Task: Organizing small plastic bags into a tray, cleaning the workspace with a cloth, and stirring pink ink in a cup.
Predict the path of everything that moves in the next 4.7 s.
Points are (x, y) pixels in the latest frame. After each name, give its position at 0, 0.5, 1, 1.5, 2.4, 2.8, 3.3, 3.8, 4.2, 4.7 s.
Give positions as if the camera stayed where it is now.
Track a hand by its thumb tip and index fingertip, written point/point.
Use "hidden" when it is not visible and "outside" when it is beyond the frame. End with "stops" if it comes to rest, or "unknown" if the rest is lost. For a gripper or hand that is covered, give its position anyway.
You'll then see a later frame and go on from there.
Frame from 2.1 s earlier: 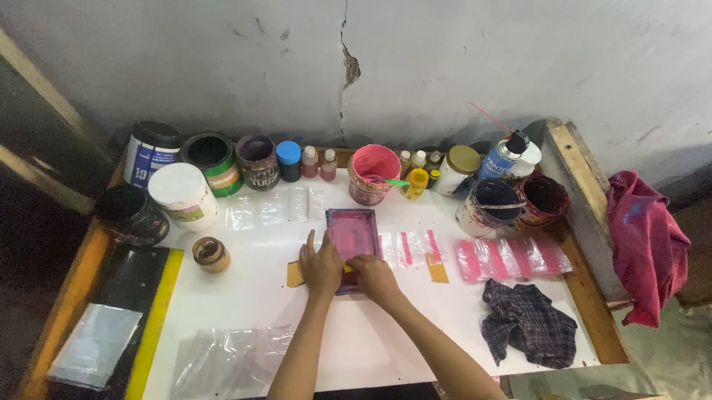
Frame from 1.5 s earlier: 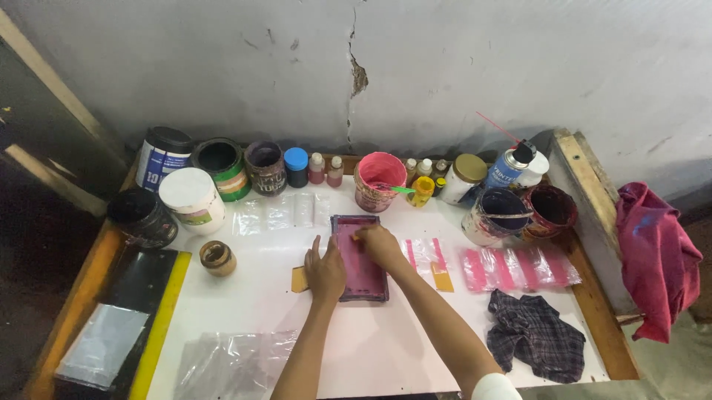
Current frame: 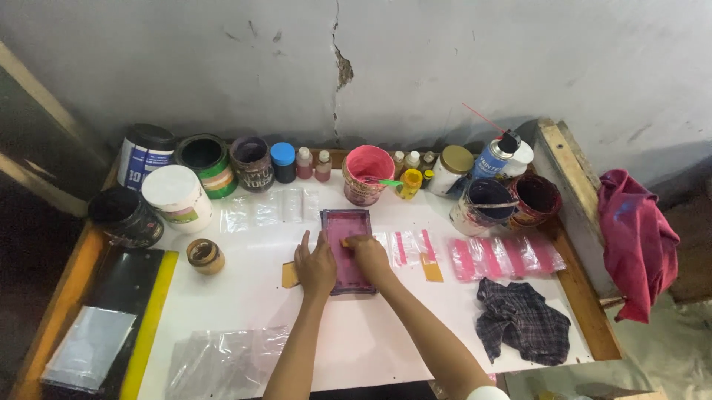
pink-inked screen printing frame: (348, 250) (349, 248) (348, 245) (348, 247) (348, 245) (341, 242) (292, 247) (227, 257) (214, 266) (208, 267)
small yellow squeegee: (346, 243) (347, 277) (349, 282) (357, 281) (350, 285) (343, 285) (298, 296) (238, 311) (221, 318) hidden
left hand: (327, 249)/(325, 233) (327, 248)/(325, 231) (325, 246)/(325, 231) (331, 261)/(318, 252) (328, 261)/(322, 256) (317, 260)/(314, 255) (265, 272)/(259, 264) (199, 290)/(190, 285) (184, 297)/(175, 292) (255, 275)/(251, 269)
right hand: (354, 246)/(344, 242) (360, 282)/(350, 279) (355, 289)/(350, 279) (434, 269)/(441, 256) (435, 267)/(441, 259) (436, 267)/(440, 259) (378, 280)/(380, 268) (260, 304)/(262, 285) (242, 316)/(246, 293) (331, 277)/(331, 265)

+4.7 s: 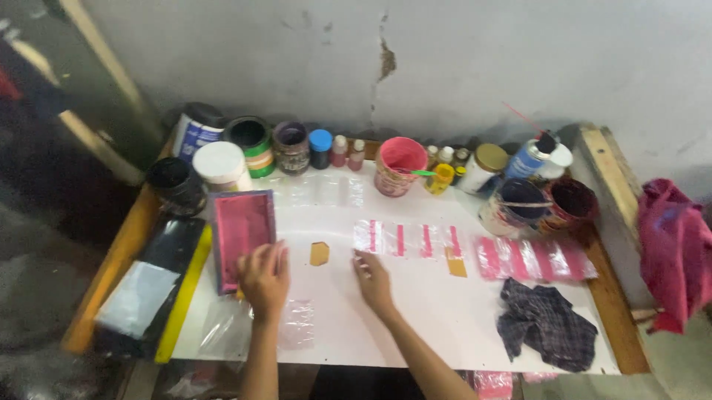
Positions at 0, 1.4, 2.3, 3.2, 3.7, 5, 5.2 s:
strip of small plastic bags with pink stripes: (408, 240) (421, 231) (519, 251) (524, 257) (528, 257) stops
dark plaid cloth: (545, 324) (545, 324) (545, 324) (545, 324) (545, 324) (420, 319) (412, 320)
left hand: (286, 248)/(283, 242) (375, 225)/(371, 225) (466, 245)/(472, 240) (479, 263)/(482, 253) (481, 266)/(480, 257) (372, 282)/(374, 276) (367, 277)/(369, 271)
right hand: (355, 261)/(356, 250) (484, 235)/(484, 231) (589, 253)/(579, 238) (585, 254)/(575, 239) (590, 251)/(587, 242) (418, 310)/(428, 287) (411, 312)/(402, 292)

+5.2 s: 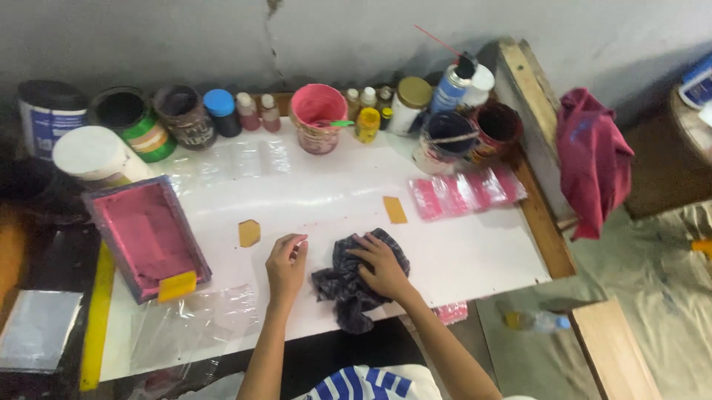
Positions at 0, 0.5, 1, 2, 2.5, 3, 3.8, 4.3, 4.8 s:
dark plaid cloth: (359, 276) (296, 236) (352, 243) (316, 258) (319, 262) (325, 203) (359, 192) (354, 229) (360, 179)
left hand: (305, 244)/(306, 237) (278, 240)/(275, 231) (270, 243)/(274, 235) (268, 241)/(272, 235) (269, 243)/(272, 235) (268, 244)/(272, 236) (271, 243)/(275, 237) stops
right hand: (358, 267)/(346, 250) (286, 222)/(288, 199) (346, 226)/(349, 203) (306, 245)/(302, 226) (313, 245)/(310, 228) (327, 185)/(320, 173) (360, 173)/(374, 158) (357, 210)/(363, 184) (368, 160)/(385, 149)

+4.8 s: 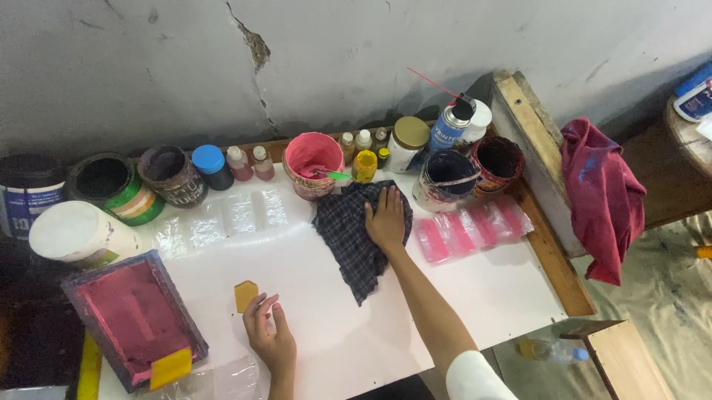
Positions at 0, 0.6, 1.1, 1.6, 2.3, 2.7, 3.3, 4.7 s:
dark plaid cloth: (362, 229) (359, 232) (348, 294) (359, 234) (337, 291) (358, 265) (360, 315) (365, 264)
right hand: (367, 203)/(384, 188) (365, 206)/(377, 186) (347, 259)/(346, 240) (365, 209)/(386, 194) (330, 263)/(333, 238) (356, 237)/(356, 217) (362, 282)/(357, 262) (362, 237)/(386, 212)

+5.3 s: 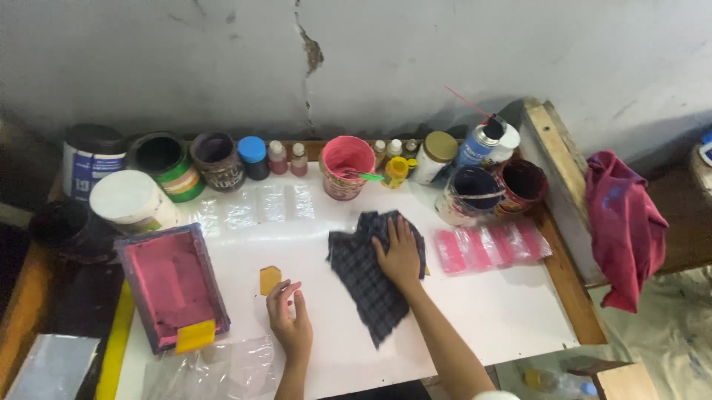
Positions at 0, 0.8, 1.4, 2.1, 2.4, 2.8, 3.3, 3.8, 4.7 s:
dark plaid cloth: (376, 267) (384, 301) (359, 269) (389, 272) (368, 254) (352, 244) (365, 240) (354, 264) (376, 352)
left hand: (297, 293)/(300, 286) (297, 294)/(301, 287) (296, 293)/(298, 285) (298, 293)/(301, 286) (298, 293)/(301, 284) (294, 294)/(297, 285) (290, 294)/(289, 284) (286, 298)/(291, 291) (276, 300)/(287, 290)
right hand: (375, 240)/(391, 218) (398, 275)/(395, 259) (335, 275)/(331, 254) (366, 251)/(379, 249) (343, 233)/(344, 214) (325, 220)/(327, 206) (336, 218)/(338, 203) (321, 248)/(318, 232) (335, 352)/(330, 325)

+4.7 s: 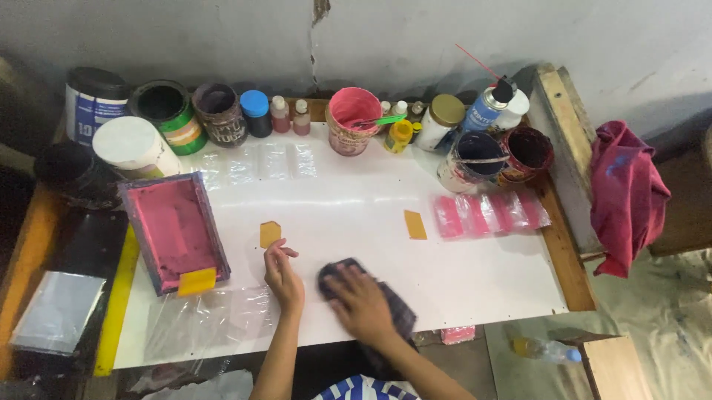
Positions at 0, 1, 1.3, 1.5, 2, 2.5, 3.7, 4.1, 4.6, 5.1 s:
dark plaid cloth: (369, 306) (452, 296) (433, 274) (444, 295) (415, 233) (385, 238) (366, 232) (363, 219) (347, 198) (353, 206)
left hand: (275, 251)/(285, 243) (277, 252)/(284, 246) (276, 252)/(284, 246) (277, 251)/(284, 245) (281, 250)/(286, 244) (285, 249)/(290, 241) (291, 247)/(295, 241) stops
right hand: (330, 304)/(326, 279) (432, 267)/(445, 251) (398, 247)/(409, 230) (412, 268)/(429, 251) (387, 203)/(398, 187) (359, 205)/(366, 188) (338, 203)/(345, 185) (337, 188)/(344, 173) (329, 172)/(319, 158) (334, 179)/(329, 164)

